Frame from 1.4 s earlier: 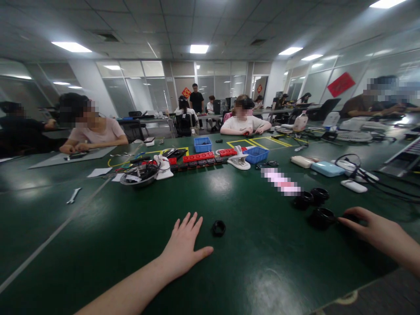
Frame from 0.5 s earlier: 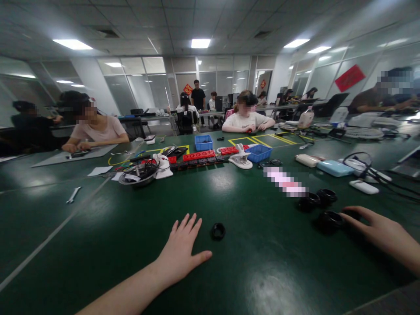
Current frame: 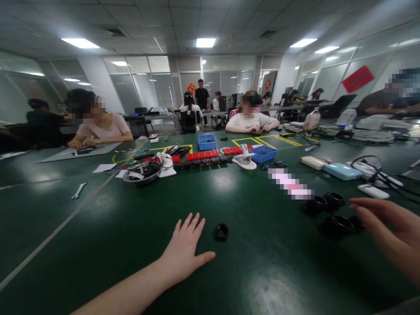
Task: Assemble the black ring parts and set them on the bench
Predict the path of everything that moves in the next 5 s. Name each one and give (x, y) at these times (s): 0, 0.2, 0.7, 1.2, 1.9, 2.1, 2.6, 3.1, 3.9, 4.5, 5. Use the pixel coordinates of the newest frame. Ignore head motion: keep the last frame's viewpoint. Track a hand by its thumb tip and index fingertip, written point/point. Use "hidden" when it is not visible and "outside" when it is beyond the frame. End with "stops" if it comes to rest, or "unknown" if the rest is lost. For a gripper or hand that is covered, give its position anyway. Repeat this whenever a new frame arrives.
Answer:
black ring nut: (221, 232) (221, 232) hidden hidden hidden hidden hidden (388, 213) (372, 216) (362, 219) hidden
right hand: (358, 210)/(351, 203) (254, 213)/(249, 204) (215, 226)/(211, 211) (255, 204)/(261, 201) (293, 250)/(287, 230) (303, 266)/(295, 243) (354, 271)/(342, 254) (385, 208)/(384, 201) unknown

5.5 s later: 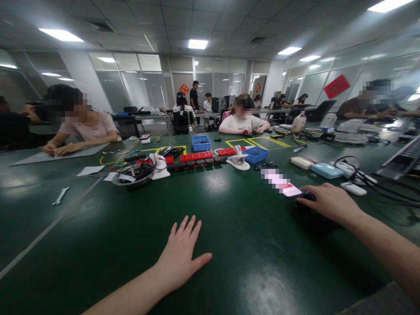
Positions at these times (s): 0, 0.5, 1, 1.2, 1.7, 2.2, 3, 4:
black ring assembly: (305, 200) (305, 200) (304, 201) (298, 205) (249, 216) (216, 215) (246, 219) hidden
right hand: (299, 197)/(301, 191) (299, 198)/(302, 195) (303, 202)/(300, 194) (297, 205)/(295, 197) (248, 221)/(246, 211) (209, 212)/(212, 218) (246, 224)/(244, 218) (176, 199)/(172, 187)

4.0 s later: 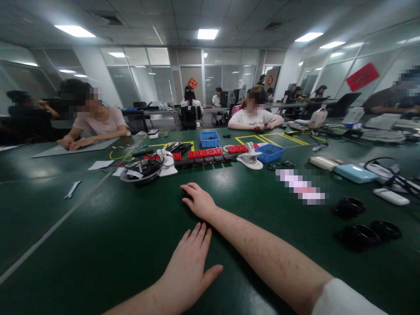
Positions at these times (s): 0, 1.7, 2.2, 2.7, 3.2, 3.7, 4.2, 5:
black ring assembly: (350, 207) (350, 207) (337, 206) (323, 204) (260, 209) (224, 199) (214, 190) (213, 191)

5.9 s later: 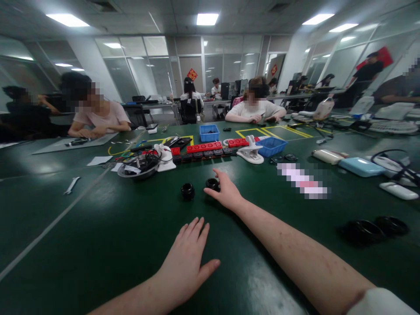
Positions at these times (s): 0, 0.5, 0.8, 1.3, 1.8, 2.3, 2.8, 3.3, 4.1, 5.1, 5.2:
black ring assembly: (362, 233) (362, 233) (362, 233) (362, 233) (320, 239) (275, 246) (215, 239) (203, 226) (185, 207) stops
left hand: (218, 259)/(210, 224) (218, 260)/(210, 224) (217, 260)/(210, 225) (218, 261)/(209, 226) (219, 261)/(210, 225) (220, 276)/(235, 256) outside outside/(242, 301) (229, 314)/(241, 288) (230, 308)/(244, 286) (230, 311)/(244, 285)
right hand: (207, 189)/(213, 170) (218, 183)/(219, 173) (241, 205)/(236, 193) (373, 221)/(370, 207) (334, 227)/(342, 230) (280, 250)/(265, 238) (217, 244)/(209, 236) (193, 225)/(180, 206) (175, 214)/(176, 181) (219, 219)/(217, 212) (213, 231)/(209, 227)

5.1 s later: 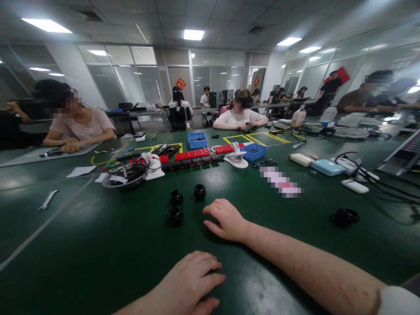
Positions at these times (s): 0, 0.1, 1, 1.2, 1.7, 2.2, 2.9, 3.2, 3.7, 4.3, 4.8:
black ring nut: (346, 215) (346, 215) (346, 215) (346, 215) (341, 215) (337, 214) (254, 229) (213, 220) (200, 214) (196, 207) (198, 204)
black threaded ring fitting: (344, 218) (344, 218) (344, 218) (344, 218) (339, 217) (335, 217) (253, 232) (213, 223) (200, 217) (197, 209) (198, 207)
left hand: (215, 305)/(228, 282) (216, 308)/(228, 281) (219, 313)/(228, 278) (217, 311)/(229, 278) outside/(230, 279) (215, 311)/(233, 279) stops
right hand: (205, 222)/(203, 216) (200, 234)/(196, 231) (173, 231)/(169, 226) (176, 232)/(174, 231) (297, 204)/(297, 195) (325, 211)/(335, 220) (246, 232)/(250, 229) (207, 226)/(211, 219) (197, 222)/(195, 202) (193, 213)/(193, 194) (194, 210)/(193, 191)

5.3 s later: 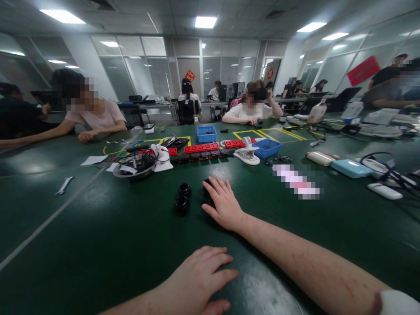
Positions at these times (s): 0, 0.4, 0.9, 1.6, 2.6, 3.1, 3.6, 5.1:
black ring assembly: (184, 190) (184, 190) (184, 190) (184, 190) (129, 213) (103, 277) (168, 299) (218, 280)
left hand: (224, 312)/(241, 277) (225, 309)/(242, 277) (226, 283)/(239, 265) (187, 182)/(185, 174) (139, 206)/(141, 209) (108, 283)/(120, 256) outside/(187, 275) (192, 211)/(186, 202)
right hand: (203, 205)/(203, 183) (207, 200)/(208, 180) (221, 185)/(218, 176) (222, 183)/(219, 175) (222, 184)/(220, 175) (221, 184)/(221, 177) (221, 191)/(222, 183) (204, 208)/(214, 175)

